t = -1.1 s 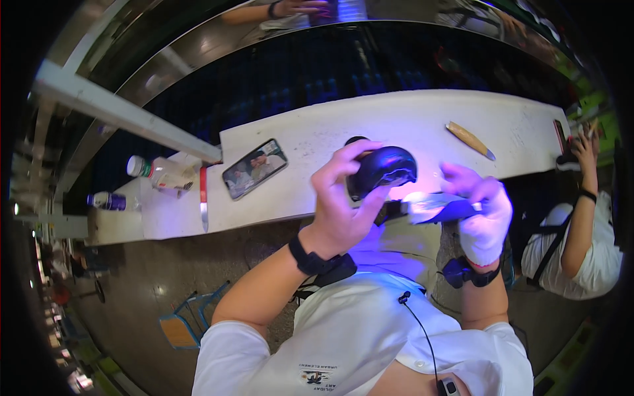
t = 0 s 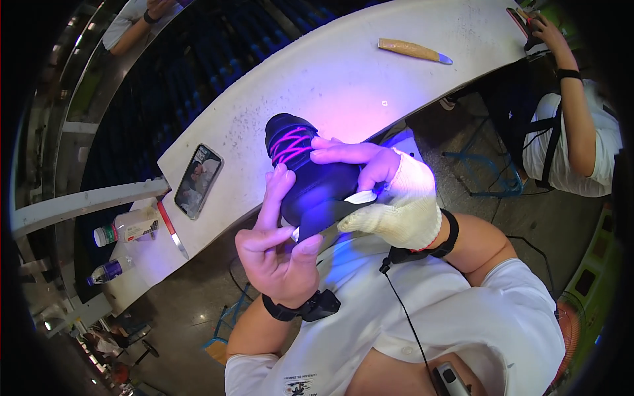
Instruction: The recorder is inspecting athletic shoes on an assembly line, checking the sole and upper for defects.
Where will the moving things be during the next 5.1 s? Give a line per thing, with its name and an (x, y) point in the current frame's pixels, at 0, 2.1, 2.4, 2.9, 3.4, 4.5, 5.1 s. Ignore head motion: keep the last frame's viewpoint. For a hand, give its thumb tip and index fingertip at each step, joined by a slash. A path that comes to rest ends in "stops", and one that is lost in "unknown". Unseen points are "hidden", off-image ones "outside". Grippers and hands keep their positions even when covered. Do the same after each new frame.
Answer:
black shoe upper with pink laces: (309, 170) (260, 199) (263, 197) (333, 141) (315, 147) (351, 124) (255, 106)
white and black shoe sole: (332, 213) (282, 227) (281, 224) (362, 184) (362, 193) (361, 149) (306, 106)
left hand: (317, 237)/(277, 231) (277, 241)/(228, 196) (276, 230)/(227, 191) (328, 203)/(314, 173) (366, 196)/(332, 189) (327, 166)/(314, 141) (284, 127)/(261, 78)
right hand: (339, 227)/(363, 191) (288, 209)/(291, 203) (287, 207)/(290, 204) (367, 228)/(347, 156) (363, 235)/(346, 163) (394, 145)/(394, 120) (245, 77)/(246, 64)

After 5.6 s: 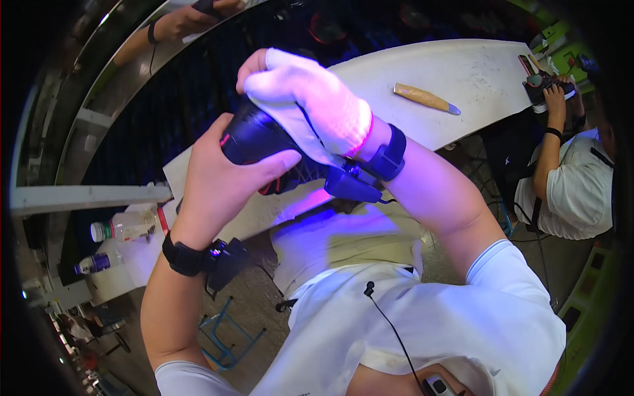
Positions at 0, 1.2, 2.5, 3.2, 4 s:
black shoe upper with pink laces: (263, 144) (291, 204) hidden hidden hidden
white and black shoe sole: (302, 129) (310, 239) hidden hidden hidden
black shoe upper with pink laces: hidden hidden (285, 41) (290, 42) (275, 159)
left hand: (295, 157)/(261, 137) (301, 266)/(257, 201) (301, 228)/(278, 199) (313, 40)/(292, 45) (277, 176)/(257, 153)
right hand: (254, 91)/(244, 92) (315, 235)/(332, 152) unknown

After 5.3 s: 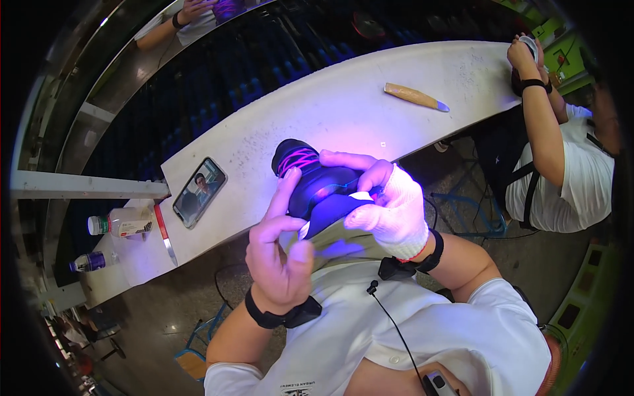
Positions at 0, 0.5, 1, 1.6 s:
black shoe upper with pink laces: (312, 178) (331, 189) (364, 157) (285, 194)
white and black shoe sole: (335, 213) (337, 243) (324, 246) (283, 261)
left hand: (324, 239)/(300, 220) (329, 265)/(289, 245) (318, 271)/(299, 217) (297, 289)/(252, 244)
right hand: (348, 220)/(358, 197) (341, 252)/(366, 220) (319, 270)/(338, 233) (306, 249)/(311, 221)

